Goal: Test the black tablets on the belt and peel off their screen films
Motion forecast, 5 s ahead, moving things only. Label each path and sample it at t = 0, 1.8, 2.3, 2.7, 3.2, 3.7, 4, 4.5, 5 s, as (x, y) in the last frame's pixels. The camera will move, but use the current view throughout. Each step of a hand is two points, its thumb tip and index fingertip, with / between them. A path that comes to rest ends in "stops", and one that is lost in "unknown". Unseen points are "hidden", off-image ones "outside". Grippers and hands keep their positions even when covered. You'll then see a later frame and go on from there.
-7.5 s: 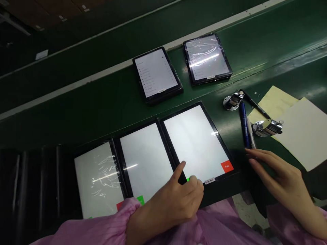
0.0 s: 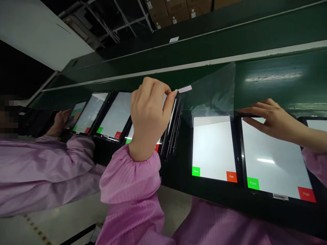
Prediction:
clear screen film with label: (209, 95) (205, 137) (203, 171) (216, 194) (208, 200) (214, 146) stops
left hand: (171, 90)/(169, 98) (182, 168)/(176, 178) (202, 194)/(203, 194) (196, 175)/(183, 169) (194, 179)/(183, 181) (202, 122)/(199, 115) (186, 174)/(191, 166) (212, 180)/(218, 169) (197, 167)/(195, 156)
right hand: (243, 118)/(234, 113) (238, 129)/(231, 112) (211, 200)/(217, 202) outside/(231, 235) (258, 241)/(226, 220) (234, 121)/(230, 118) (273, 203)/(256, 188) outside/(320, 198) outside

